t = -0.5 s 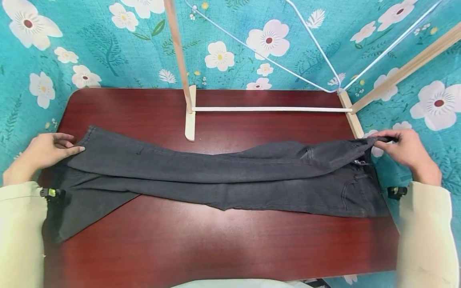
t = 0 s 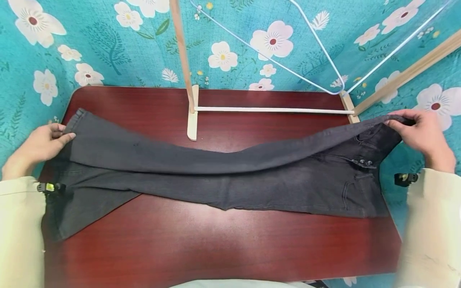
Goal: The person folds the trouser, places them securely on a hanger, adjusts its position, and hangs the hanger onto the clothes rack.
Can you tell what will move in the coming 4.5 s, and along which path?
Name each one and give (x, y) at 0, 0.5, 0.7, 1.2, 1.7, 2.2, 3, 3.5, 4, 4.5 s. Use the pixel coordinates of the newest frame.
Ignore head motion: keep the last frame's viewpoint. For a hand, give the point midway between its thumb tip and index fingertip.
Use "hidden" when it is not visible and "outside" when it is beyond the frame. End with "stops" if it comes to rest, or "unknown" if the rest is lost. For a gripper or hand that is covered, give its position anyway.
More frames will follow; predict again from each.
dark gray trousers: (227, 176) (227, 158) (228, 158) (227, 159) (227, 159) (230, 163) stops
left hand: (69, 131) (54, 111) (66, 116) (68, 138) (60, 127) (58, 127) (68, 133) (70, 133) (70, 138) (69, 133)
right hand: (392, 118) (378, 98) (373, 101) (364, 142) (367, 154) (376, 159) (369, 131) (360, 134) (364, 137) (369, 122)

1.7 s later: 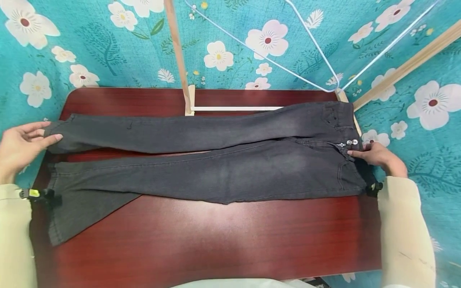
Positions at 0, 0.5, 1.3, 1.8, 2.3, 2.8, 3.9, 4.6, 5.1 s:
left hand: (54, 128) (52, 129) (63, 134) (66, 135) (65, 139) (64, 135) (95, 161) (93, 158) (74, 173)
right hand: (363, 152) (372, 156) (365, 129) (356, 131) (360, 135) (365, 120) (319, 158) (299, 165) (297, 173)

